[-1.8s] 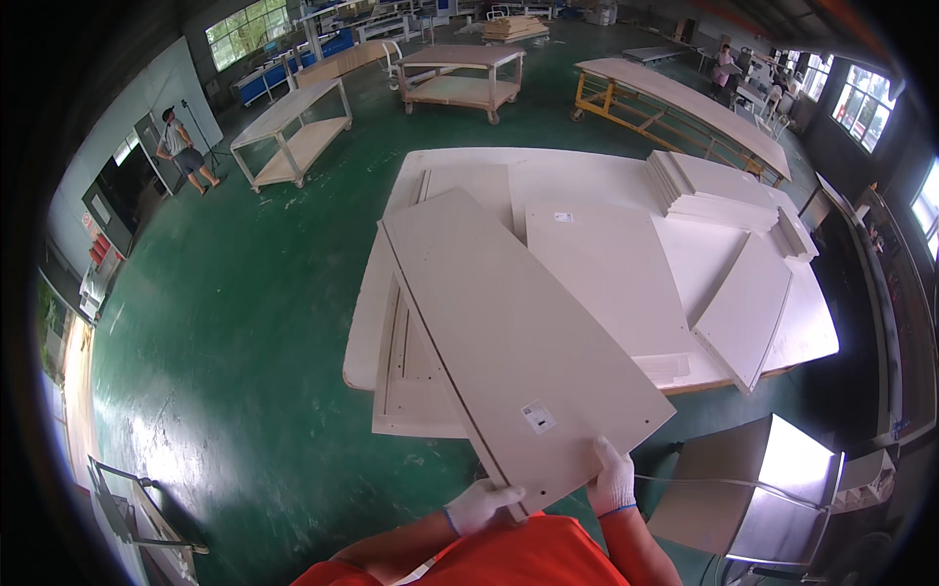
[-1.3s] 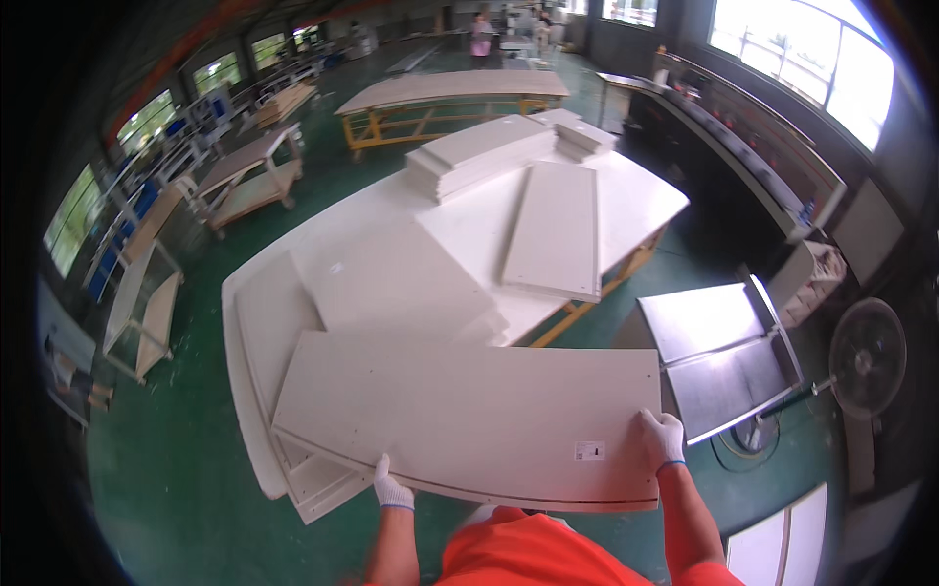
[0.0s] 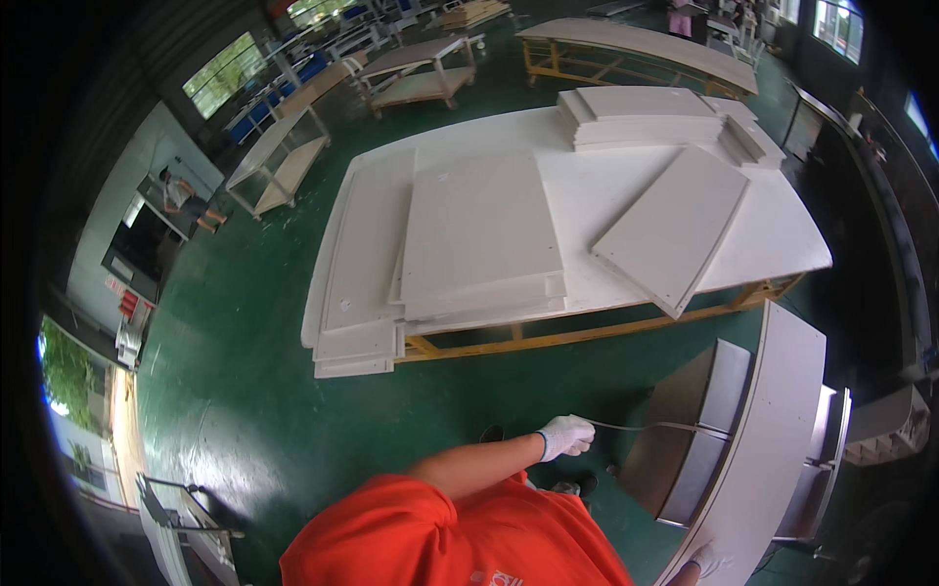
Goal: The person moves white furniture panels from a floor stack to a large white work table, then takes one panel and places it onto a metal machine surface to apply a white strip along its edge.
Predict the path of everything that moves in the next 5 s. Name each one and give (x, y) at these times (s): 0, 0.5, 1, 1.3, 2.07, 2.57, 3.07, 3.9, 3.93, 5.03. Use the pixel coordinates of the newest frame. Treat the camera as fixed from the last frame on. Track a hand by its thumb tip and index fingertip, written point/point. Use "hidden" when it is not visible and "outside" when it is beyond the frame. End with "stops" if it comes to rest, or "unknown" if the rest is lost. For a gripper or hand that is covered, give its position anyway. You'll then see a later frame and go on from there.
long white grooved panel: (370, 242) (370, 242) (359, 232) (380, 238) (364, 238) (352, 306) (387, 253) (667, 244) (668, 239) (678, 222)
long white grooved panel: hidden (381, 356) (381, 356) (381, 356) (381, 356) (381, 356) (381, 356) (381, 356) (381, 356) (363, 272)
left hand: (591, 431)/(584, 434) (360, 355)/(339, 343) (335, 317)/(330, 316) (335, 318)/(333, 325) (325, 323)/(326, 331) (321, 389)/(330, 397) (333, 321)/(345, 328) (568, 271)/(566, 283) (565, 272)/(564, 284) (327, 351)/(332, 363)
right hand: (715, 537)/(724, 547) (511, 415)/(521, 417) (490, 418)/(511, 416) (418, 386)/(437, 382) (373, 345)/(390, 324) (381, 377)/(405, 385) (419, 337)/(438, 347) (692, 315)/(686, 328) (696, 308)/(689, 320) (375, 355)/(389, 346)

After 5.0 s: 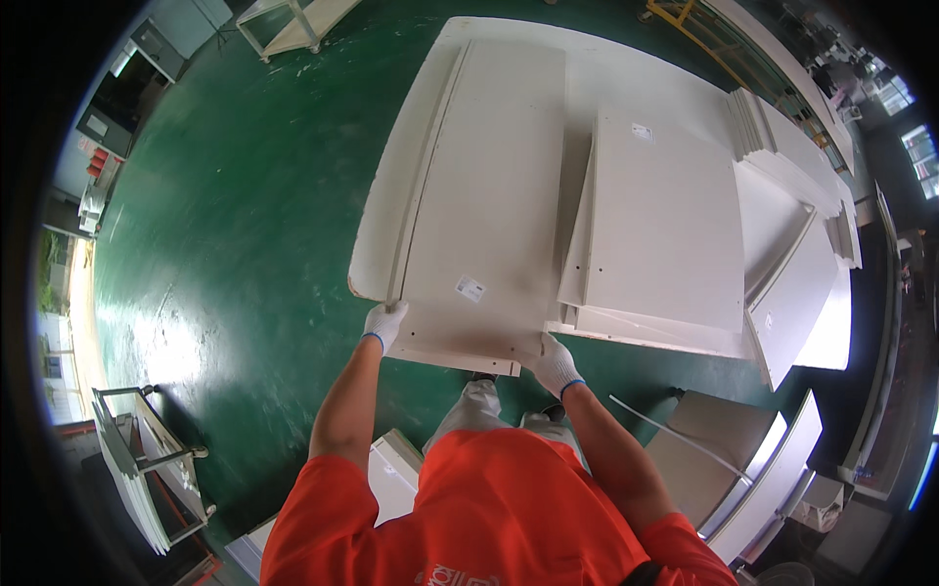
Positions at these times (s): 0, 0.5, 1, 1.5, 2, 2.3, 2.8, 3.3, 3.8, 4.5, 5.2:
long white grooved panel: (484, 198) (496, 298) (539, 469) (690, 491) (709, 545) (739, 516) (762, 500) stops
long white grooved panel: hidden (505, 174) (505, 174) (505, 174) (505, 174) (505, 174) (505, 174) (505, 174) (482, 177) (513, 260) (753, 367)
left hand: (403, 303)/(401, 314) (454, 436)/(448, 439) (416, 372)/(437, 372) (658, 414)/(653, 414) (709, 483)/(697, 480) (731, 503)/(726, 501) (523, 405)/(513, 403) (427, 313)/(404, 272) (399, 283)/(399, 296) (402, 306)/(415, 314) (706, 321)/(694, 329)
right hand: (518, 356)/(529, 339) (557, 434)/(557, 426) (645, 549)/(623, 551) outside outside outside (691, 510)/(690, 506) (531, 365)/(558, 331) (500, 345)/(533, 322) (551, 381)/(557, 389) (739, 452)/(721, 455)

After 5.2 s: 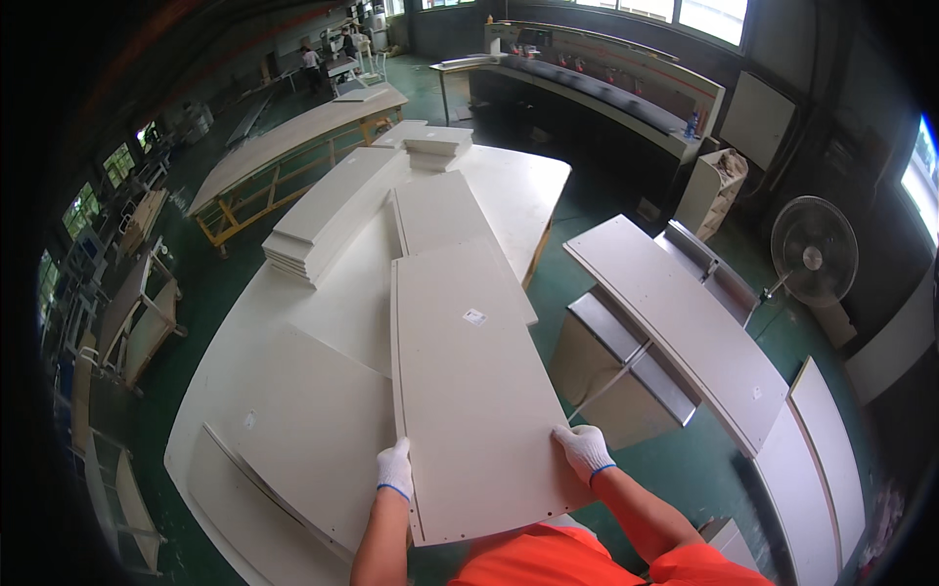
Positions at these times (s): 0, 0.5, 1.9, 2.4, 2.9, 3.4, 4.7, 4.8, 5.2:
long white grooved panel: (469, 384) (459, 269) (451, 250) stops
pair of long white grooved panels: (242, 520) (242, 520) (281, 579) outside outside outside (703, 326) (702, 324) (698, 319)
left hand: (404, 438)/(409, 453) (444, 413)/(449, 413) outside outside outside (376, 561)/(407, 537) (613, 312)/(591, 328) (610, 310)/(599, 327) (611, 302)/(614, 311)
right hand: (554, 428)/(557, 442) (531, 286)/(532, 295) outside outside/(519, 580) outside outside/(724, 582) (776, 386)/(782, 394) (774, 389)/(787, 384) (774, 401)/(765, 411)

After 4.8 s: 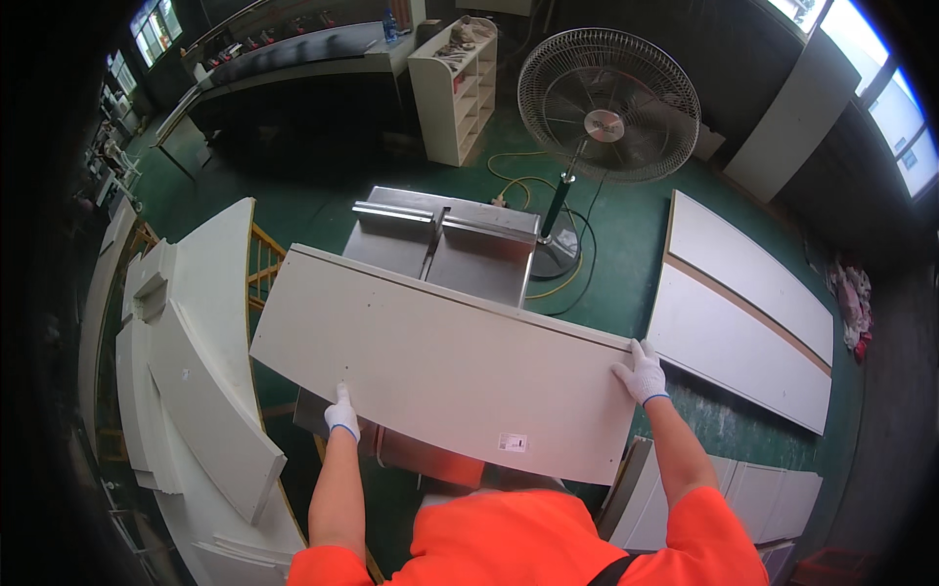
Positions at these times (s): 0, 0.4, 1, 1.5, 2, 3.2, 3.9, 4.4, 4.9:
pair of long white grooved panels: (440, 366) (439, 357) (428, 343) (444, 341) (515, 319) (503, 307) stops
white plastic strap: (396, 453) (396, 453) (396, 453) (396, 453) (396, 453) (420, 421) (332, 337) (433, 269) (425, 237)
left hand: (342, 384)/(350, 397) (335, 377)/(350, 375) (252, 334)/(267, 331) (260, 340)/(269, 336) (317, 337)/(324, 333) (355, 443)/(351, 452) (397, 298)/(384, 285) (387, 297)/(377, 291) (375, 304)/(370, 301)
right hand: (616, 368)/(640, 343) (626, 374)/(620, 381) (642, 377)/(623, 381) (651, 369)/(637, 378) (707, 325)/(693, 336) (417, 292)/(409, 265) (409, 296)/(401, 271) (476, 200)/(474, 199) (541, 187)/(538, 183)

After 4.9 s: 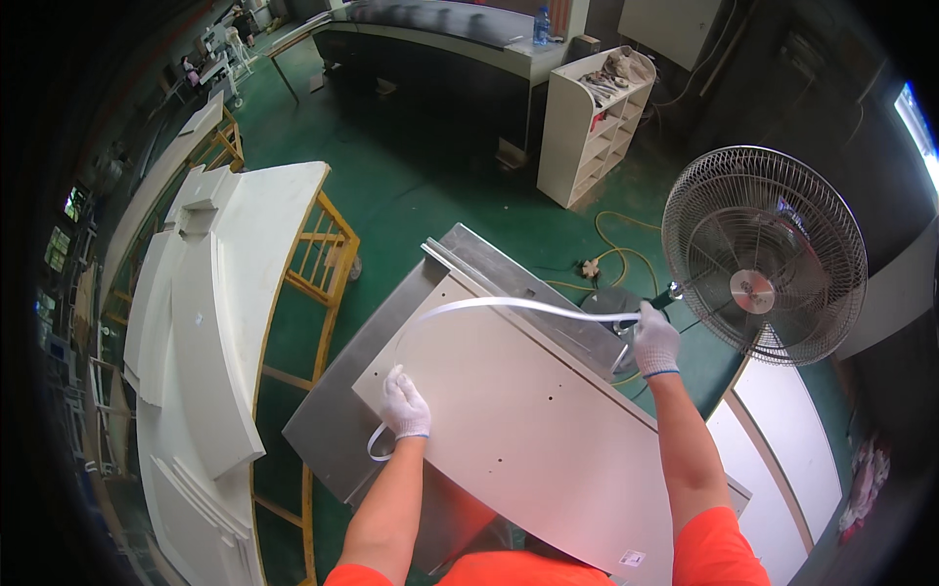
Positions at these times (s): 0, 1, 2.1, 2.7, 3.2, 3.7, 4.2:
pair of long white grooved panels: (540, 439) (540, 439) (540, 439) (540, 439) (540, 439) (529, 426) (487, 404)
white plastic strap: (491, 302) (441, 259) (474, 345) (485, 335) (470, 336) (439, 357) (370, 322)
left hand: (401, 376)/(398, 367) (414, 378)/(407, 368) (442, 387)/(438, 375) (445, 373)/(441, 360) (439, 378)/(429, 363) (457, 488)/(428, 468) (451, 490)/(431, 471)
right hand: (642, 318)/(641, 310) (519, 286)/(522, 274) (522, 332)/(529, 309) unknown

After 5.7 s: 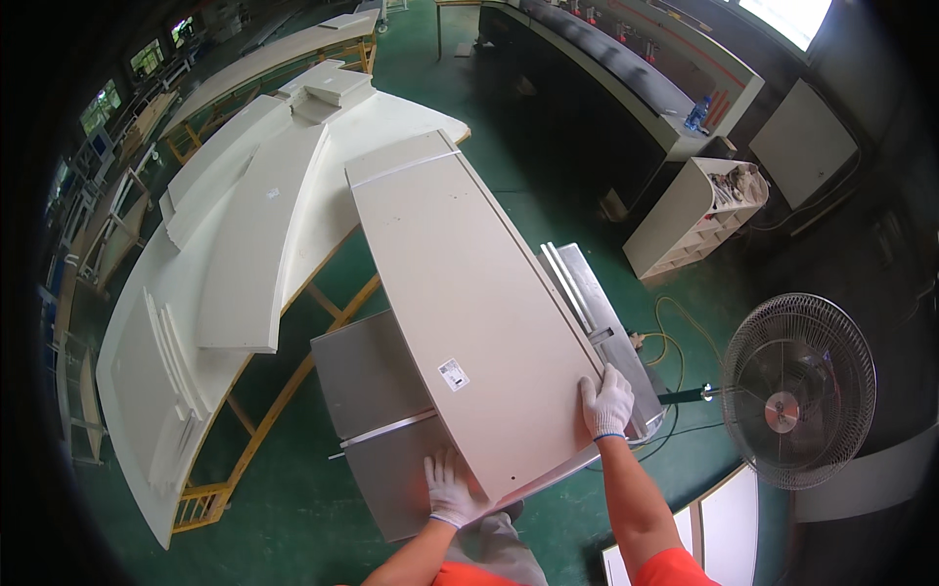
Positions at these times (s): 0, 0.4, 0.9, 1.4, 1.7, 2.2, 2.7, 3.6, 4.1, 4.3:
pair of long white grooved panels: (469, 300) (467, 289) (469, 265) stops
white plastic strap: (402, 166) (413, 158) (418, 142) (402, 143) stops
white plastic strap: (384, 429) (384, 429) (384, 429) (384, 429) (384, 426) (453, 333) (619, 239) (679, 298) (685, 289) (668, 286)
left hand: (496, 492)/(462, 453) (486, 480)/(452, 458) (472, 448)/(451, 440) (478, 454)/(461, 443) (346, 440)/(339, 453) (530, 374)/(523, 349) (532, 377)/(527, 359) (507, 370)/(507, 363) stops
right hand: (588, 382)/(613, 368) (581, 382)/(608, 371) (569, 349)/(604, 339) (573, 341)/(604, 330) (579, 346)/(605, 338) (573, 351)/(597, 338) (607, 356)/(606, 345) (735, 270)/(736, 261) (751, 256)/(749, 245) (727, 268)/(724, 262)

